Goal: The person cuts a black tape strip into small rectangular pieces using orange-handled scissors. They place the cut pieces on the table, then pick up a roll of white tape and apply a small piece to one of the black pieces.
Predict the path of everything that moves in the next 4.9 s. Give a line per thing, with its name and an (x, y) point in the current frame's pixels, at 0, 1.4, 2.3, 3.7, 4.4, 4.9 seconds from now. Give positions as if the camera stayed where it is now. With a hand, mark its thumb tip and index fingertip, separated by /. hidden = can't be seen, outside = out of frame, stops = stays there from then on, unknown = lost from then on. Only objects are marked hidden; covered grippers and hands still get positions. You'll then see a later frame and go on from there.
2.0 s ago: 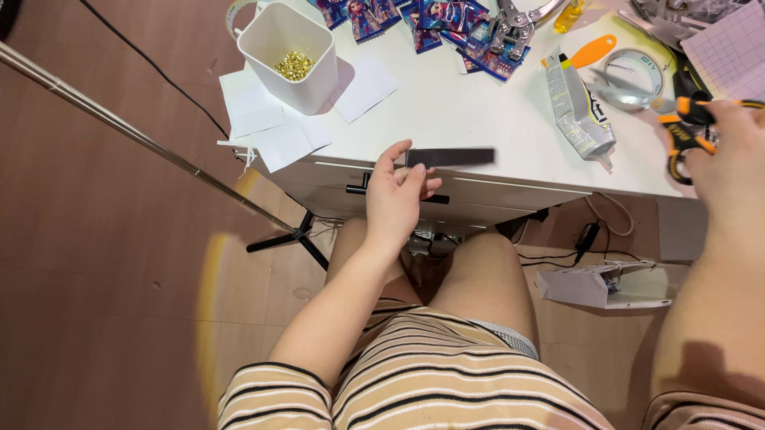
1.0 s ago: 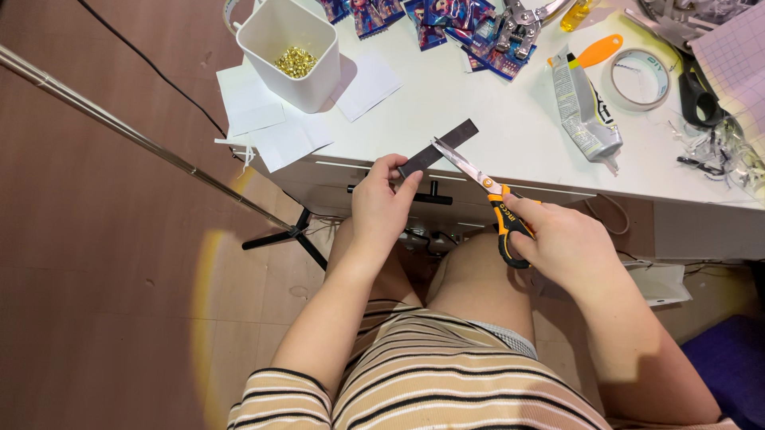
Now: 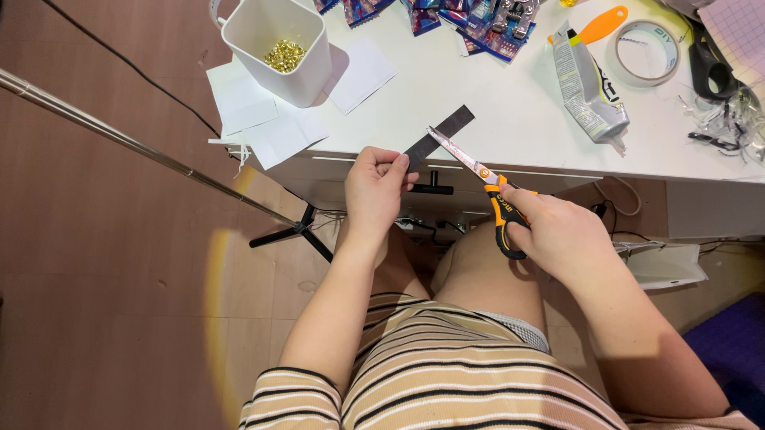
orange-handled scissors: (493, 185) (475, 227) (468, 213) (513, 217) (510, 225) (508, 225)
short black tape strip: (438, 136) (453, 133) (465, 136) (474, 136) stops
left hand: (401, 157)/(399, 159) (413, 145)/(397, 110) (426, 149)/(408, 116) (441, 155)/(447, 161) (467, 136)/(467, 122) (467, 146)/(457, 136)
right hand: (514, 228)/(506, 201) (495, 267)/(475, 222) (478, 245)/(466, 210) (514, 258)/(516, 216) (520, 262)/(514, 224) (523, 261)/(511, 226)

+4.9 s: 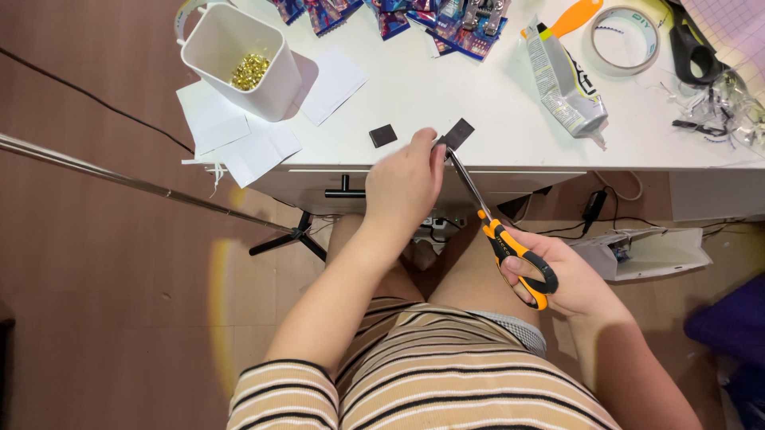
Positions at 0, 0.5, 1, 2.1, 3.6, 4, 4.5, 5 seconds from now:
orange-handled scissors: (490, 226) (484, 231) (490, 252) (472, 227) (484, 219) (493, 223) (500, 221) (503, 220)
short black tape strip: (453, 139) (440, 142) (437, 157) (451, 160) (374, 136) (388, 125) (396, 123) (426, 126)
small black tape piece: (382, 135) (382, 135) (382, 135) (382, 135) (382, 135) (387, 123) (393, 109) (417, 107)
left hand: (441, 149)/(431, 139) (438, 161)/(430, 164) (424, 176)/(416, 164) (433, 171)/(433, 161) (365, 144)/(366, 140) (392, 125)/(378, 108) (381, 117)/(380, 106) (420, 136)/(423, 112)
right hand: (506, 262)/(494, 227) (496, 269)/(488, 228) (506, 294)/(492, 247) (485, 267)/(472, 221) (489, 257)/(485, 216) (497, 263)/(495, 220) (501, 261)/(501, 218) (502, 262)/(505, 217)

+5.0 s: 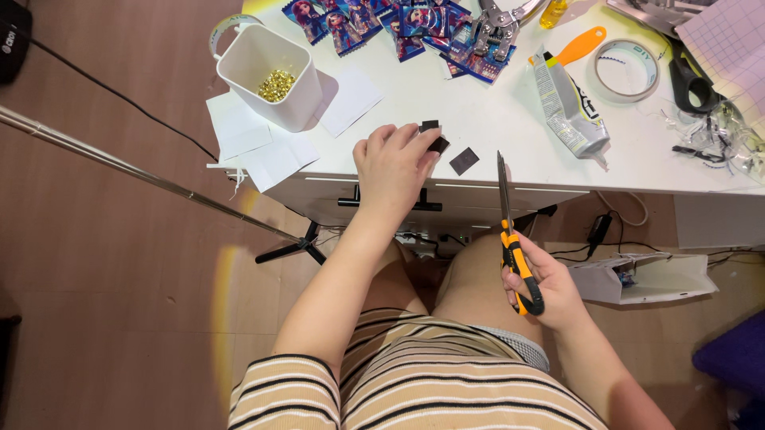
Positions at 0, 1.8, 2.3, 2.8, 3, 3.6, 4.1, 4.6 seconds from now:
orange-handled scissors: (509, 236) (635, 197) (629, 203) (697, 221) (704, 234) (662, 254) outside (566, 255)
small black tape piece: (464, 161) (464, 161) (464, 161) (464, 161) (464, 161) (464, 161) (489, 210) (516, 261)
long black tape strip: hidden outside outside outside (519, 264) (515, 306) (665, 250) (538, 277)
right hand: (507, 277)/(511, 234) (621, 237)/(632, 196) (616, 245)/(622, 196) (624, 251)/(645, 217) (618, 267)/(648, 226) (574, 259)/(627, 234) (663, 265)/(722, 236) (543, 286)/(553, 233)

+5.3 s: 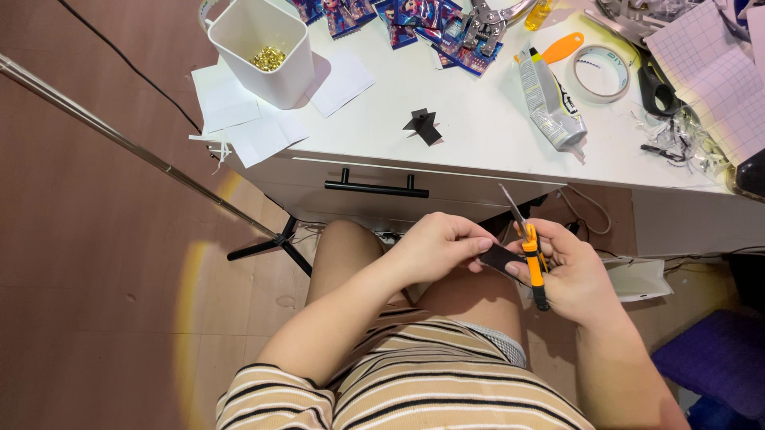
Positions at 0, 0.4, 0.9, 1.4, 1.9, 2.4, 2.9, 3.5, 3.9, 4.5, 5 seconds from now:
orange-handled scissors: (530, 241) (523, 243) (513, 253) (675, 218) (707, 228) (692, 222) (598, 220) (601, 203) (615, 211) (591, 180) (505, 264)
long black tape strip: (508, 263) (506, 262) (483, 229) (568, 231) (595, 228) (584, 230) (569, 206) (572, 194) (619, 196) (616, 153) (554, 139)
left hand: (483, 244)/(491, 244) (481, 252)/(490, 243) (447, 206)/(446, 197) (457, 224)/(471, 225) (475, 249)/(481, 230) (473, 248)/(469, 245) (483, 240)/(482, 228) (480, 219)/(486, 209) (484, 225)/(494, 229) (472, 194)/(473, 180) (458, 171)/(459, 164)
right hand: (509, 269)/(521, 224) (504, 265)/(516, 224) (506, 280)/(508, 238) (622, 212)/(630, 216) (654, 214)/(671, 218) (656, 212)/(663, 200) (517, 232)/(578, 208) (535, 212)/(586, 190) (539, 218)/(575, 197) (532, 190)/(577, 174) (489, 299)/(491, 254)

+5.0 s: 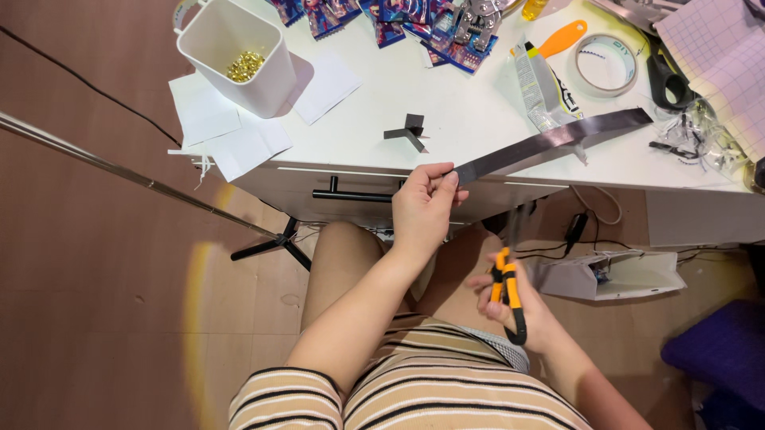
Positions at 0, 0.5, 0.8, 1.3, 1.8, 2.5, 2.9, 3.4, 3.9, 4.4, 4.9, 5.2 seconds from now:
orange-handled scissors: (503, 269) (492, 234) (495, 232) (496, 228) (493, 229) (561, 209) (588, 222) (607, 232) (603, 231) (541, 232) (451, 233) (446, 217)
small black tape piece: (414, 122) (414, 122) (414, 122) (414, 122) (414, 122) (414, 122) (414, 122) (414, 122) (416, 115) (419, 108) (431, 137) (432, 143)
small black tape piece: hidden hidden hidden hidden hidden (490, 238) (454, 218) (495, 142) (488, 137) stops
left hand: (450, 176)/(451, 168) (450, 176)/(451, 168) (454, 175)/(457, 166) (456, 174)/(458, 163) (459, 171)/(461, 163) (478, 243)/(480, 232) (444, 223)/(437, 206) (491, 138)/(483, 136) (445, 124)/(456, 101) (409, 116)/(407, 102) (409, 134)/(413, 136) (410, 138)/(415, 139)
right hand: (485, 306)/(489, 258) (491, 274)/(475, 241) (496, 271)/(476, 239) (490, 268)/(478, 237) (481, 262)/(476, 238) (501, 234)/(538, 202) (543, 236)/(579, 210) (566, 249)/(601, 224) (561, 249)/(592, 225) (506, 267)/(524, 227) (446, 274)/(432, 235) (439, 250)/(426, 219)

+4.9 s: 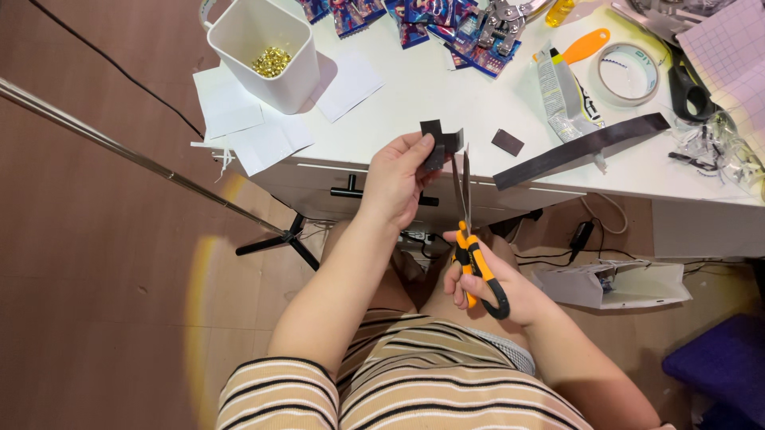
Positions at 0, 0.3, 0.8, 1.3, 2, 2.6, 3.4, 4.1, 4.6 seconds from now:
orange-handled scissors: (466, 236) (462, 221) (458, 213) (468, 210) (492, 236) (480, 271) (476, 287) (533, 256) (566, 252)
short black tape strip: (434, 148) (436, 152) (433, 149) (424, 136) (424, 124) (439, 190) (435, 209) (449, 166) hidden
small black tape piece: (451, 141) (451, 147) (450, 144) (437, 131) stops
left hand: (429, 137)/(432, 139) (429, 141)/(433, 142) (431, 140)/(434, 138) (418, 132)/(419, 129) (416, 118)/(418, 97) (440, 179)/(443, 187) (446, 225)/(441, 215) (467, 175)/(469, 173) (508, 157)/(517, 133)
right hand: (461, 278)/(447, 238) (455, 253)/(441, 222) (447, 246)/(438, 223) (475, 237)/(446, 223) (495, 272)/(464, 241) (498, 321)/(449, 273) (502, 336)/(450, 294) (532, 304)/(500, 261) (553, 289)/(533, 251)

